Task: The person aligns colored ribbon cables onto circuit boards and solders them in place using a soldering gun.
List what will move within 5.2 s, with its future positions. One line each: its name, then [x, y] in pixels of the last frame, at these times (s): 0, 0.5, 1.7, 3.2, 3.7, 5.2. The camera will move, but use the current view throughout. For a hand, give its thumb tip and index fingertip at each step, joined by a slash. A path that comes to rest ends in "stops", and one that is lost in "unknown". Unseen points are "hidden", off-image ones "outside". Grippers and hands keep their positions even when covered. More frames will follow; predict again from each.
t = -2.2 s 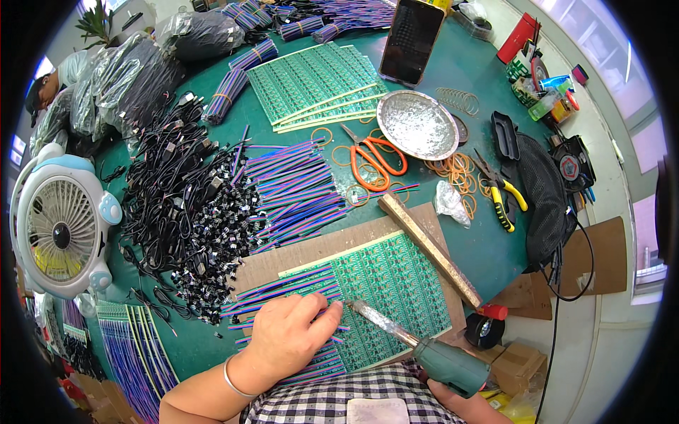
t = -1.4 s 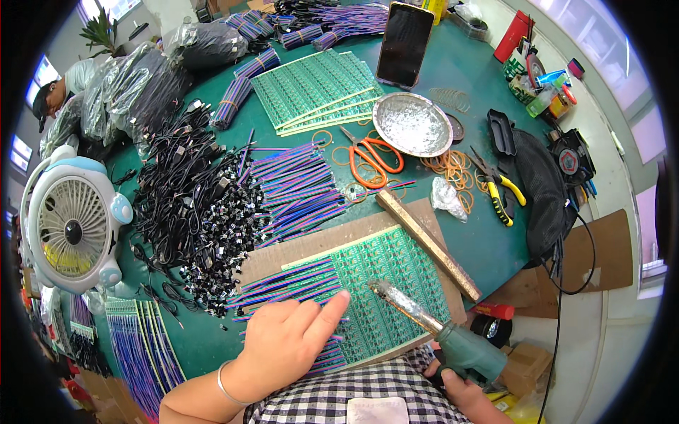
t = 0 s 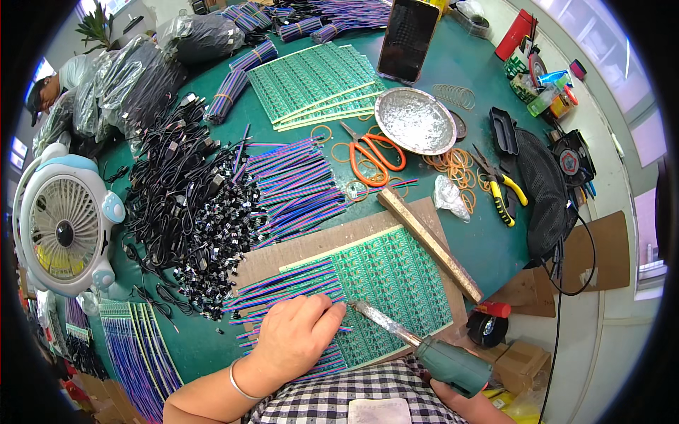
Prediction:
green soldering gun: [435, 354] [435, 356] [455, 345] [438, 358] [441, 359] [432, 359]
left hand: [329, 323]/[340, 309] [332, 323]/[341, 309] [330, 337]/[344, 315] [333, 330]/[343, 316] stops
right hand: [428, 384]/[431, 353] [427, 387]/[431, 355] [445, 375]/[432, 364] [425, 387]/[432, 357] stops

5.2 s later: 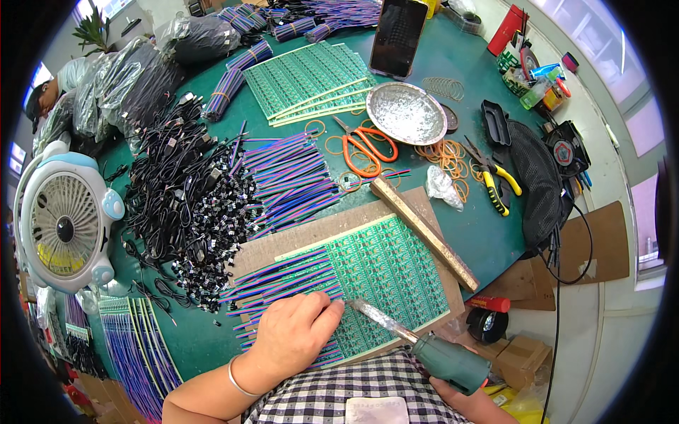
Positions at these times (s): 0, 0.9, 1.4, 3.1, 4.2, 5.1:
green soldering gun: [431, 351] [532, 191] [444, 355] [435, 354] [465, 329] [463, 324]
right hand: [427, 380]/[434, 355] [508, 239]/[511, 204] [430, 381]/[434, 351] [427, 376]/[426, 364] [447, 358]/[447, 329] [446, 355]/[451, 323]

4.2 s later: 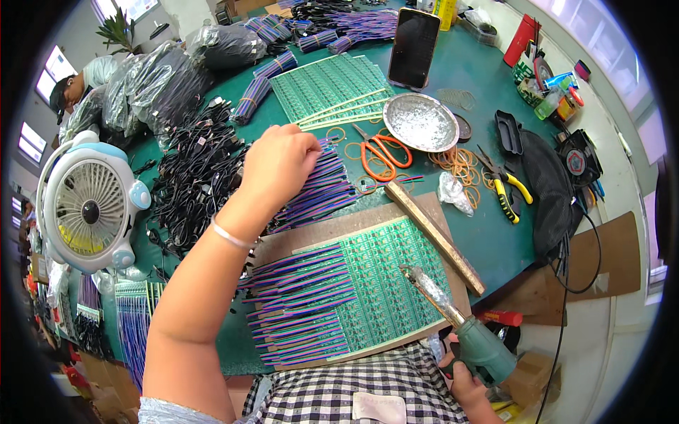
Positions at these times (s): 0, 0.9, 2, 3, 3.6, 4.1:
green soldering gun: [472, 335] [471, 329] [465, 364] [447, 360] stops
purple-blue ribbon cable: hidden [316, 146] [334, 316] stops
left hand: [312, 155]/[312, 147] [324, 146]/[323, 140] [335, 326]/[351, 314] [342, 324]/[353, 311] stops
right hand: [453, 362]/[455, 334] [451, 358]/[459, 327] [455, 388]/[451, 367] [435, 388]/[438, 372] [426, 386]/[431, 368] [433, 391]/[437, 376]

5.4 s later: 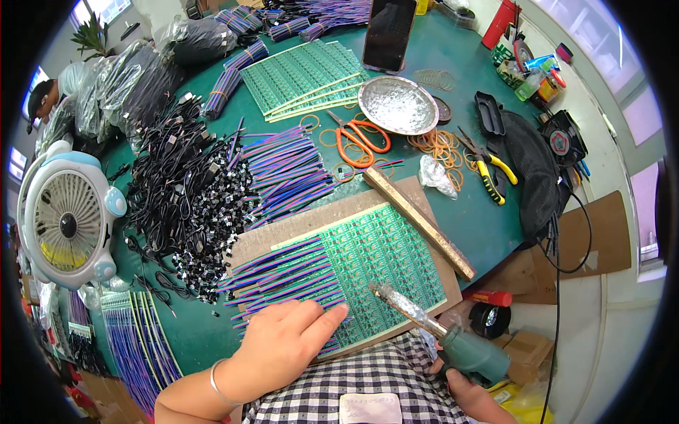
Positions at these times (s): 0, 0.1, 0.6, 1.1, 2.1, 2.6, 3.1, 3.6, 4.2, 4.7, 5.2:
green soldering gun: [456, 343] [456, 347] [451, 347] [444, 352] [436, 357] [438, 358] [440, 358] [461, 347] [439, 354] [518, 231] [490, 223]
left hand: [323, 333]/[339, 311] [324, 331]/[337, 317] [328, 320]/[331, 309] [326, 325]/[337, 312] [332, 325]/[339, 310] [332, 324]/[340, 310] [332, 326]/[341, 312] [332, 326]/[340, 312] [331, 326]/[340, 310] [328, 326]/[337, 313] [344, 316]/[348, 301]
right hand: [443, 364]/[438, 346] [441, 365]/[437, 347] [433, 363]/[436, 339] [432, 374]/[439, 347] [424, 388]/[435, 357] [427, 386]/[435, 362] [426, 386]/[432, 365] [446, 374]/[439, 367] [434, 382]/[439, 356] [498, 274]/[505, 234] [490, 238]/[483, 219]

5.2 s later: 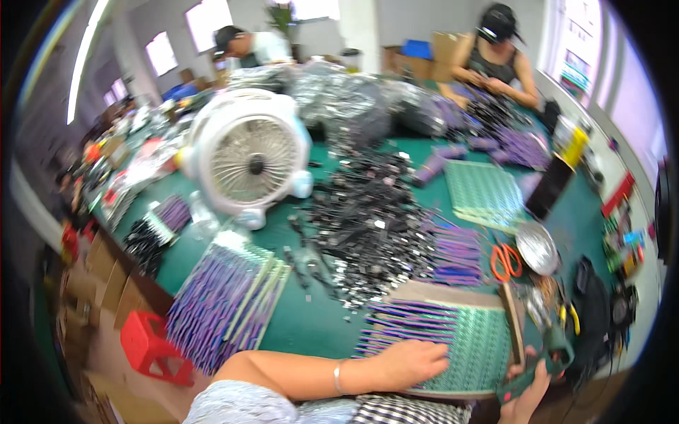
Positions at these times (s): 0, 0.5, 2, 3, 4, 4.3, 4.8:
green soldering gun: [550, 350] hidden [505, 415] outside outside outside outside
left hand: [430, 372]/[441, 363] [444, 354]/[449, 347] [416, 374]/[439, 363] [414, 380]/[430, 374] [426, 367]/[431, 357] [421, 364]/[429, 359] [419, 380]/[432, 374]
right hand: [546, 359]/[546, 347] [530, 363]/[524, 351] outside/[488, 417] outside outside outside outside

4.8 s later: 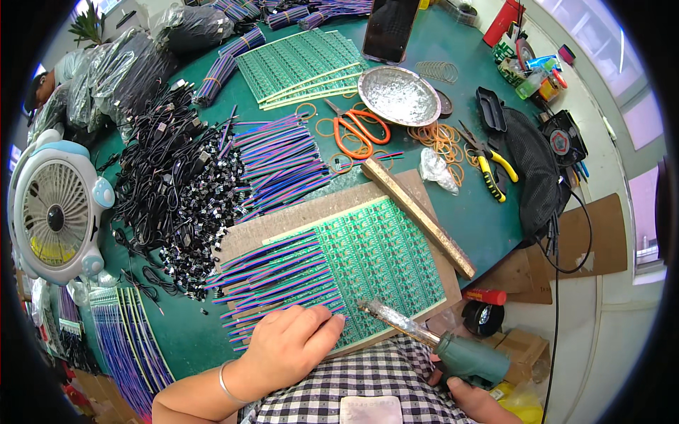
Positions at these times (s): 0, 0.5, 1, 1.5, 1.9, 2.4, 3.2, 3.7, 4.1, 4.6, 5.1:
green soldering gun: [452, 350] [444, 356] [448, 357] hidden hidden hidden [486, 298] [478, 271] [476, 274] [490, 285] [450, 362]
purple-blue ribbon cable: hidden hidden hidden hidden hidden hidden hidden [283, 164] [284, 152] [317, 329] [320, 327]
right hand: [449, 378]/[440, 352] [433, 384]/[441, 355] [431, 387]/[441, 354] unknown

